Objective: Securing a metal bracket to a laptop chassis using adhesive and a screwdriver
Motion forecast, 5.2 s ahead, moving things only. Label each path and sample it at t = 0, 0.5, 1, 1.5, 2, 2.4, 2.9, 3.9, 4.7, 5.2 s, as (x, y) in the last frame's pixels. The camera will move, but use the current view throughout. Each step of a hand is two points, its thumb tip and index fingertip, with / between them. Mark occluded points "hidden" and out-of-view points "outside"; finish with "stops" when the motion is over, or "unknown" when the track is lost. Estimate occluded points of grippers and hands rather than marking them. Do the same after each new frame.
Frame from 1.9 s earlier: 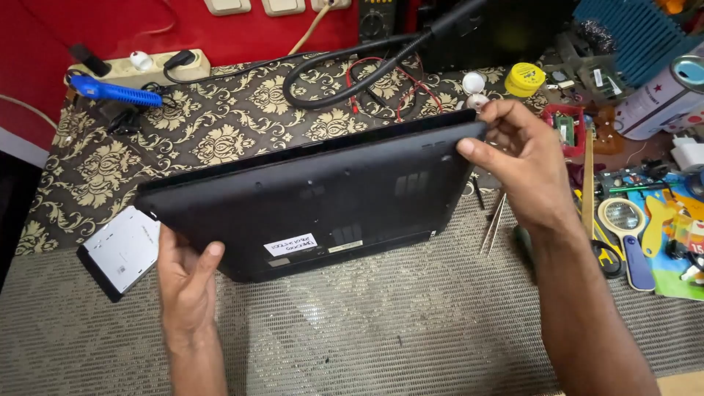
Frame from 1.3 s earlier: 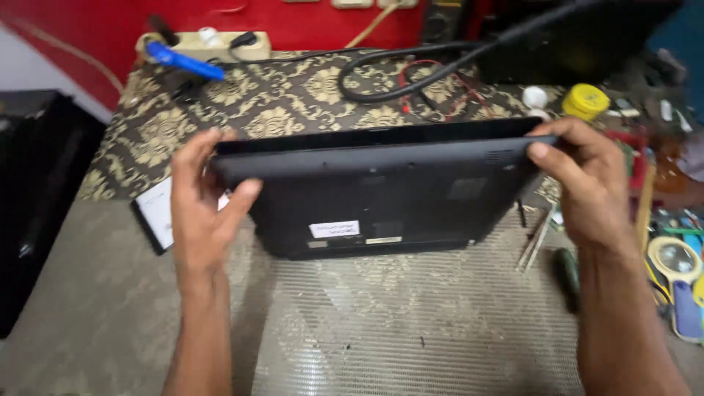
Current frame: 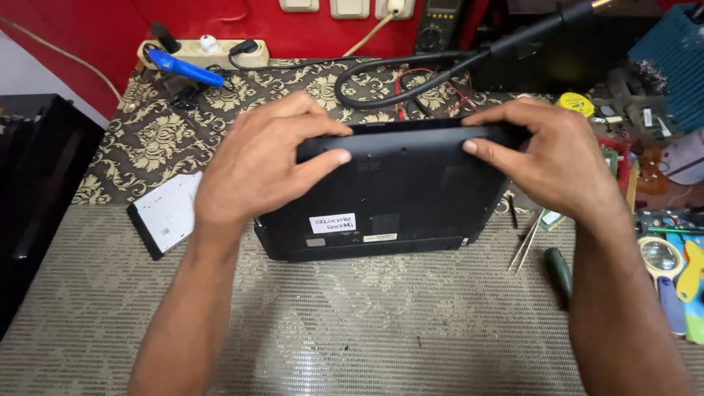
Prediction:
black laptop: (380, 192) (378, 192) (377, 188) (370, 178) (373, 240) (373, 243) (374, 242) (374, 240) (373, 242) (394, 238)
left hand: (348, 156)/(348, 131) (440, 139)/(423, 128) (385, 156)/(378, 105) (275, 184)/(263, 168) (282, 241)/(266, 224) (285, 245)/(268, 231) (356, 327)/(366, 303) (357, 317)/(362, 300) (293, 315)/(262, 285) (296, 306)/(252, 276)
right hand: (468, 147)/(469, 121) (501, 141)/(503, 125) (496, 141)/(504, 127) (469, 155)/(494, 113) (439, 202)/(450, 176) (447, 208)/(462, 189) (435, 313)/(430, 301) (437, 322)/(426, 310) (460, 290)/(470, 253) (499, 261)/(521, 239)

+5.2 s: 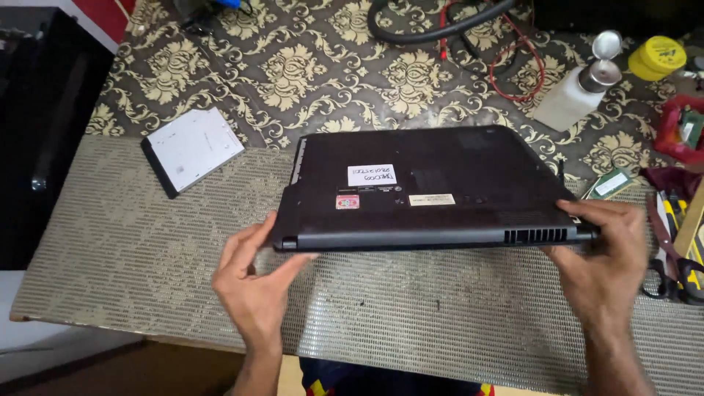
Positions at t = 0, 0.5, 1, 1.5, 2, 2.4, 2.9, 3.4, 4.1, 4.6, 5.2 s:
black laptop: (424, 192) (427, 172) (431, 176) (426, 182) (407, 205) (402, 206) (401, 205) (404, 204) stops
small thin black strip: (561, 171) (561, 171) (561, 171) (561, 171) (561, 171) (561, 171) (561, 171) (561, 171) (560, 171) (420, 254) (279, 204)
left hand: (311, 255)/(267, 220) (338, 215)/(322, 175) (340, 218)/(324, 188) (329, 233)/(318, 208) (337, 278)/(343, 256) (290, 258)/(285, 232) (297, 249)/(281, 221) (296, 248)/(284, 220) (299, 268)/(287, 235) (416, 260)/(415, 243) (279, 212)/(277, 196)
right hand: (539, 228)/(571, 205) (539, 212)/(571, 173) (547, 233)/(575, 191) (541, 243)/(567, 212) (501, 292)/(509, 273) (525, 249)/(521, 234) (518, 245)/(518, 238) (516, 245)/(520, 233) (563, 186)/(560, 172) (434, 274)/(431, 261) (559, 219)/(561, 213)

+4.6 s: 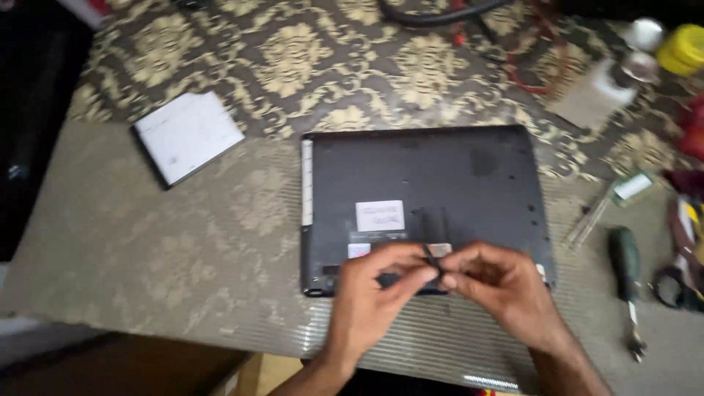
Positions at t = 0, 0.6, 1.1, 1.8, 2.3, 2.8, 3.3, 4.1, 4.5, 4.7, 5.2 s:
small thin black strip: (435, 264) (280, 204) (296, 204) (299, 205) (297, 205) (296, 201) (297, 202) (297, 198) (298, 199) (296, 197) (299, 202)
left hand: (432, 273)/(431, 254) (282, 213)/(280, 195) (296, 209)/(295, 194) (301, 209)/(298, 195) (300, 206)/(298, 196) (295, 205)/(296, 195) (299, 207)/(298, 199) (297, 206)/(296, 196) (300, 206)/(298, 195) (296, 204)/(295, 195) (299, 208)/(299, 199)
right hand: (448, 284)/(445, 270) (579, 226)/(581, 219) (581, 228)/(583, 221) (577, 229)/(578, 222) (578, 228)/(578, 222) (580, 229)/(579, 224) stops

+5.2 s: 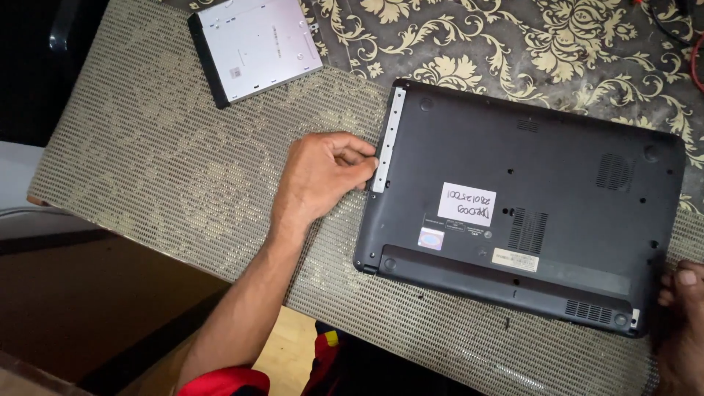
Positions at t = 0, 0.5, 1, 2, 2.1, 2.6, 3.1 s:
left hand: (374, 167)/(375, 155) (381, 165)/(377, 152) (369, 163)/(370, 148) (377, 161)/(376, 146) (375, 161)/(376, 150) (374, 161)/(374, 140) (375, 161)/(376, 149)

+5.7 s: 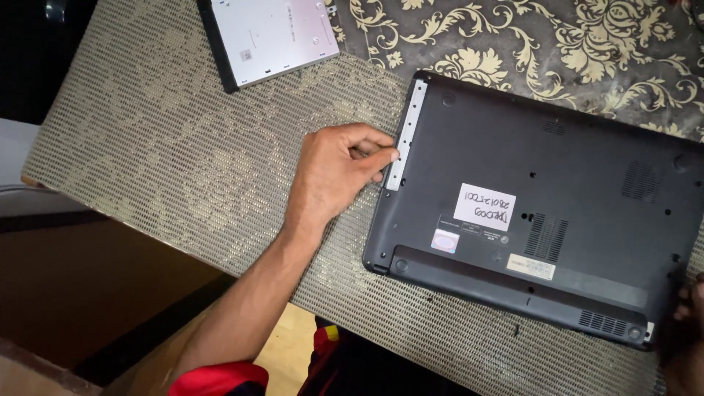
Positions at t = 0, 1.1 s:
left hand: (393, 154)/(393, 147) (382, 172)/(393, 152)

